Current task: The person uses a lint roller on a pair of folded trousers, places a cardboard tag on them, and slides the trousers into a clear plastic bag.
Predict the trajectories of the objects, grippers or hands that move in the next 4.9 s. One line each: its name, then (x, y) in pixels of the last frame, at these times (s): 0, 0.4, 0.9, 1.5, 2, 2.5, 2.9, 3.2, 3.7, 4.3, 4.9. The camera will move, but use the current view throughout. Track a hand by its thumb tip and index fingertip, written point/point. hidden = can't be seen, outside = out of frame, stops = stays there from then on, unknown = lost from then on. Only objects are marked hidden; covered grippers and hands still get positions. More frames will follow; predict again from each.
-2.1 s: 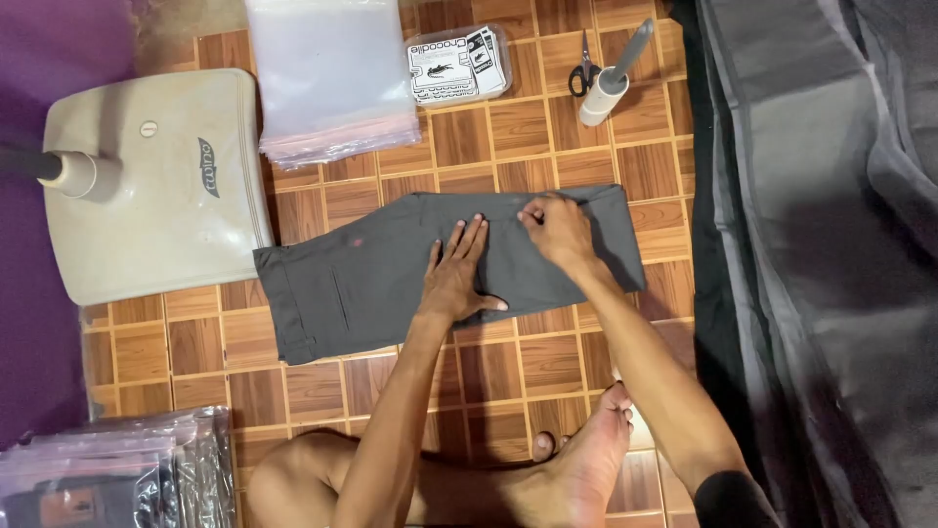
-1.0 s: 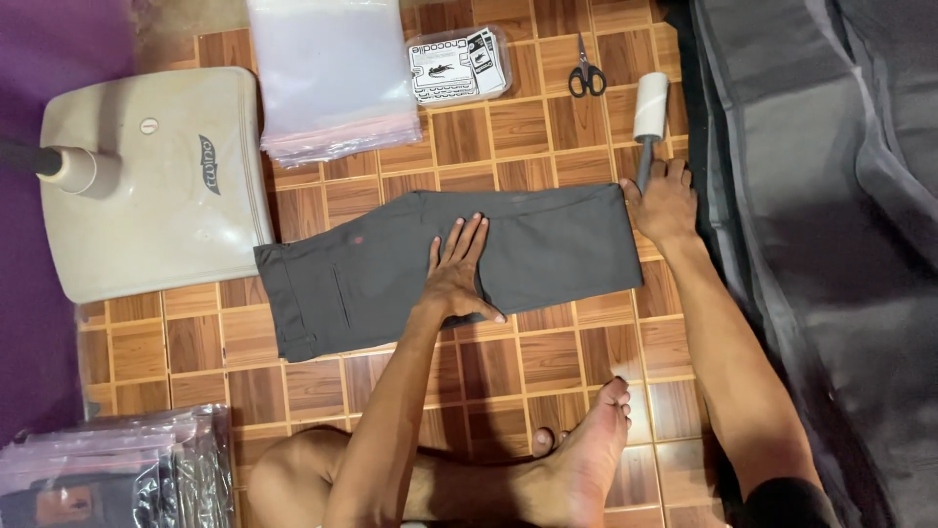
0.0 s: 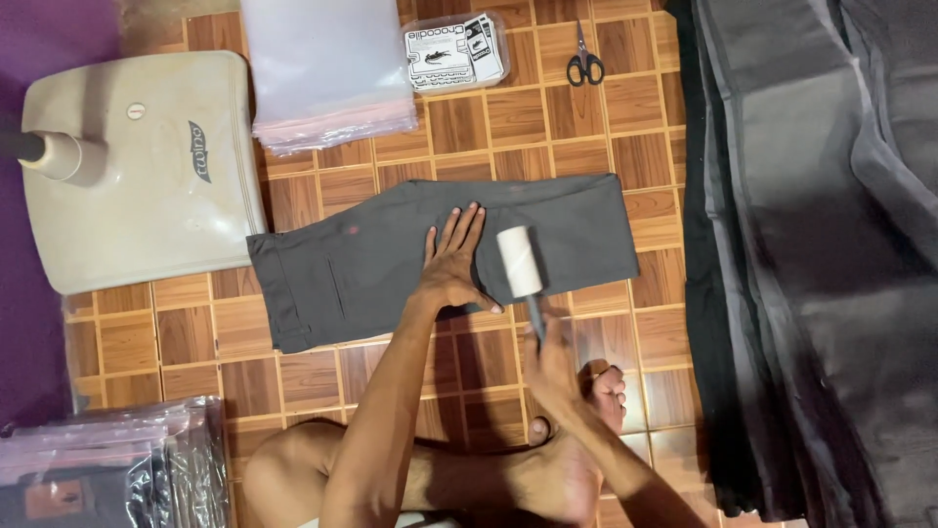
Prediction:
white lint roller with gray handle: (523, 277) (611, 273) (495, 273) (621, 249) (505, 245) (557, 223) (543, 215) (619, 202) (511, 293) (544, 261) (609, 197)
right hand: (523, 334)/(533, 323) (593, 323)/(613, 324) (499, 333)/(517, 317) (611, 307)/(637, 297) (514, 294)/(536, 286) (555, 274)/(579, 267) (544, 265)/(566, 261) (611, 249)/(641, 246) (522, 341)/(542, 337) (571, 307)/(587, 306) (603, 242)/(628, 244)

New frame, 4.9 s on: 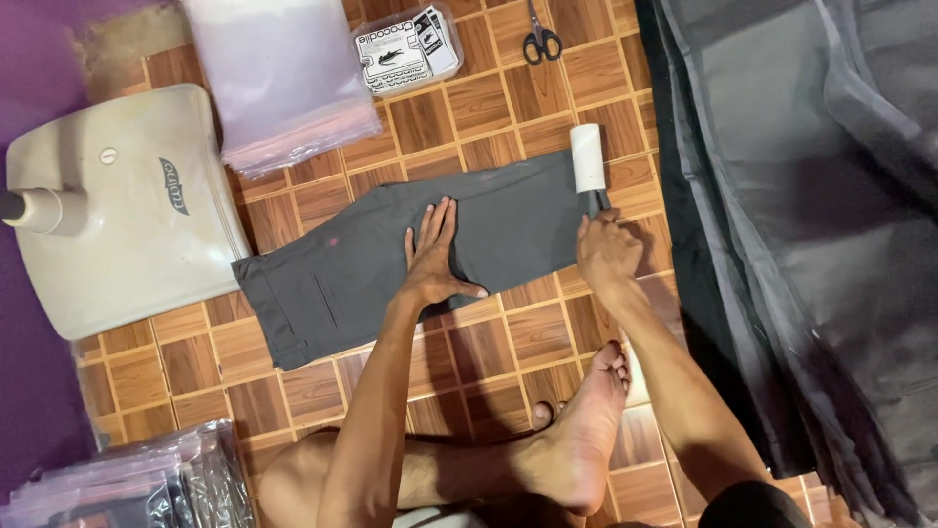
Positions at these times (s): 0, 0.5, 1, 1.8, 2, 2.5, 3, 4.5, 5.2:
folded gray trousers: (424, 254) (424, 254) (434, 241) (499, 239) (417, 271) (419, 261) (409, 266) (456, 255) (449, 259)
white lint roller with gray handle: (589, 173) (632, 171) (624, 176) (761, 99) (502, 172) (514, 251) (541, 249) (528, 154) (480, 262)
left hand: (483, 295)/(453, 201) (507, 183)/(503, 159) (509, 137)/(516, 133) (506, 259)/(509, 234) (462, 201)/(471, 195) (356, 283)/(345, 280) (341, 310)/(332, 315) (439, 295)/(409, 254) (425, 315)/(391, 270)
right hand: (588, 219)/(614, 218) (614, 220)/(631, 222) (620, 216)/(635, 221) (657, 198)/(686, 195) (485, 274)/(500, 254) (496, 309)/(512, 310) (524, 300)/(539, 308) (520, 211)/(520, 210) (492, 316)/(504, 302)

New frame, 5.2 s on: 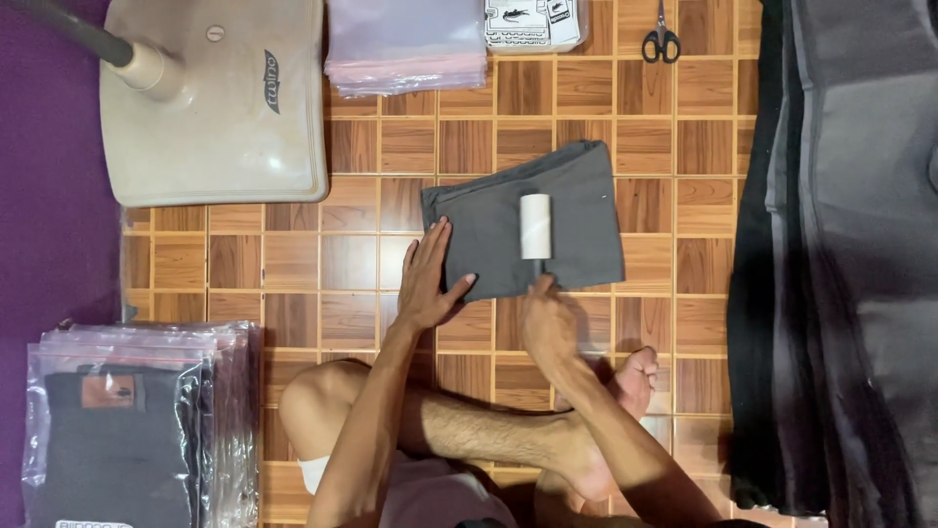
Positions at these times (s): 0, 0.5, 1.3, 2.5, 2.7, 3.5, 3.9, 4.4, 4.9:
white lint roller with gray handle: (536, 241) (604, 221) (478, 273) (604, 247) (584, 243) (627, 221) (556, 244) (565, 150) (548, 315)
left hand: (474, 278)/(451, 224) (475, 280)/(451, 224) (467, 285)/(447, 224) (489, 278)/(478, 208) (482, 302)/(472, 201) (481, 294)/(464, 203) (471, 290)/(437, 214) stops
right hand: (535, 296)/(550, 285) (602, 267)/(622, 263) (497, 317)/(496, 311) (593, 297)/(611, 282) (576, 289)/(588, 277) (614, 260)/(628, 252) (605, 240)/(589, 232) (601, 168)/(591, 156) (591, 321)/(576, 305)

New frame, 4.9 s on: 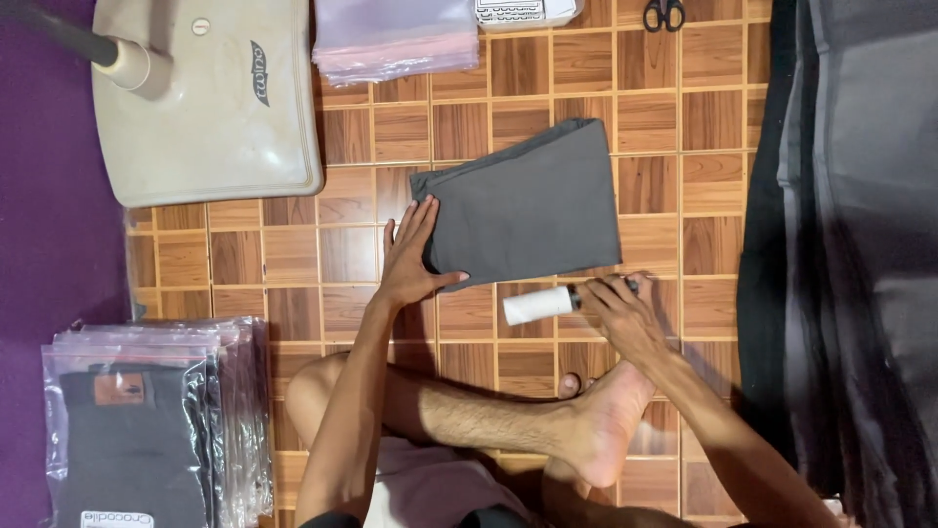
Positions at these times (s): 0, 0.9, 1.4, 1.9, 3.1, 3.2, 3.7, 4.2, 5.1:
folded gray trousers: (519, 208) (545, 175) (514, 154) stops
white lint roller with gray handle: (553, 302) (759, 91) (608, 183) (605, 171) (542, 119) (558, 107) (498, 244) (636, 175) outside
left hand: (469, 279)/(439, 201) (445, 214)/(440, 199) (482, 224)/(462, 186) (488, 231)/(449, 184) (457, 223)/(447, 208) (457, 223)/(445, 207) (455, 223)/(445, 206) (459, 220)/(449, 205) (461, 223)/(433, 193)
right hand: (596, 307)/(581, 291) (667, 155)/(668, 144) (604, 234)/(604, 223) (604, 210)/(614, 216) (562, 190)/(559, 138) (580, 179)/(579, 127) (531, 297)/(514, 266) (636, 237)/(642, 205) outside

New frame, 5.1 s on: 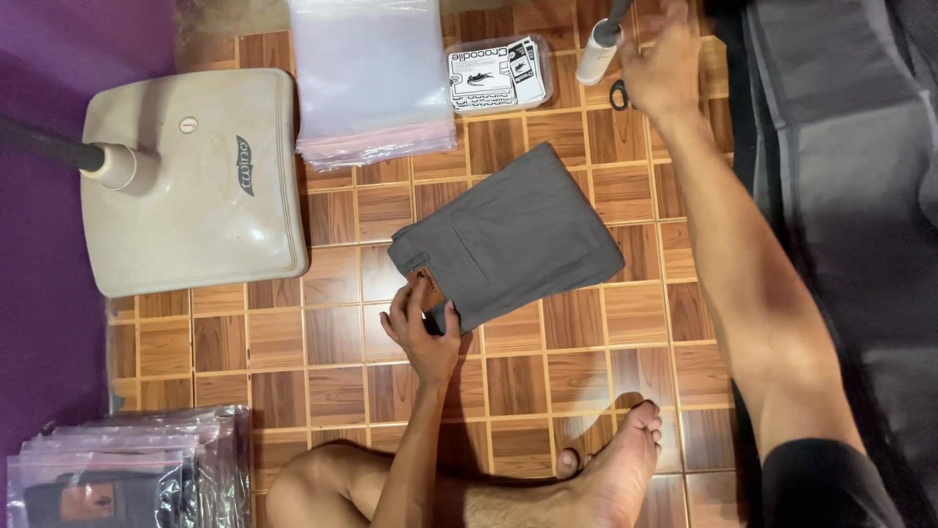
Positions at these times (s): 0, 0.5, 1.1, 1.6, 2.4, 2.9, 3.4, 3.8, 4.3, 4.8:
folded gray trousers: (507, 238) (504, 249) (542, 265) (629, 237) stops
left hand: (453, 307)/(425, 280) (412, 267)/(401, 252) (519, 364)/(501, 341) (716, 462)/(703, 424) (653, 474)/(624, 455) outside/(628, 498) outside outside outside/(505, 509) (476, 363)/(449, 332)
right hand: (626, 39)/(662, 1) (465, 345)/(471, 349) (612, 363)/(622, 335) (868, 396)/(846, 358) (669, 504)/(654, 480) (647, 502)/(651, 490) (609, 384)/(615, 372) (592, 332)/(593, 312) (620, 330)/(612, 337) (517, 370)/(523, 366)

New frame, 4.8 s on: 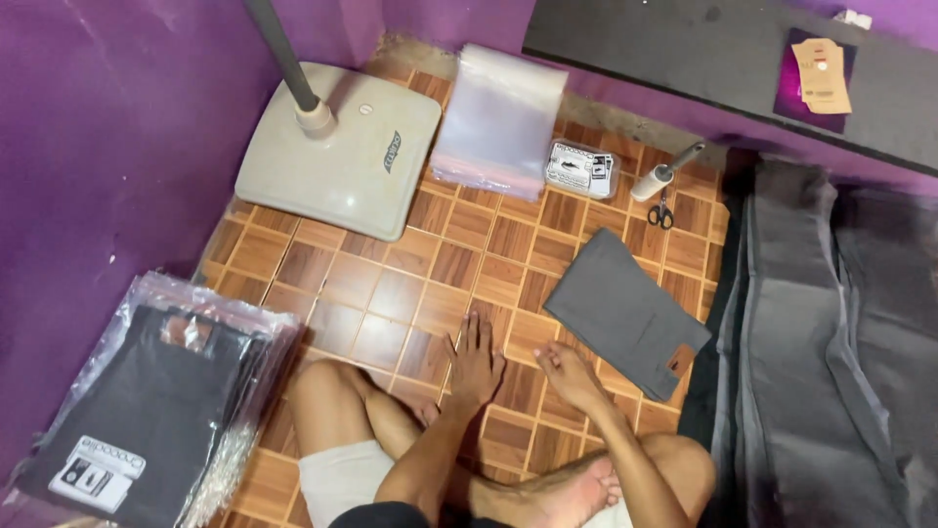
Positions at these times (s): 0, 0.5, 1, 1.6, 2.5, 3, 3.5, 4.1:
clear plastic bag: hidden (501, 122) (502, 125) (562, 358) (514, 408) (500, 388) (439, 347) (457, 316)
left hand: (497, 354)/(487, 323) (504, 353)/(486, 319) (504, 359)/(486, 324) (501, 382)/(502, 371) (485, 424)/(476, 409) (554, 446)/(568, 438) (468, 375)/(488, 349) (447, 354)/(487, 294)
right hand: (540, 358)/(540, 362) (503, 173)/(502, 164) (516, 168)/(507, 163) (542, 446)/(542, 437) (556, 424)/(573, 404) (560, 424)/(568, 416) (523, 374)/(539, 367) (632, 338)/(661, 295)

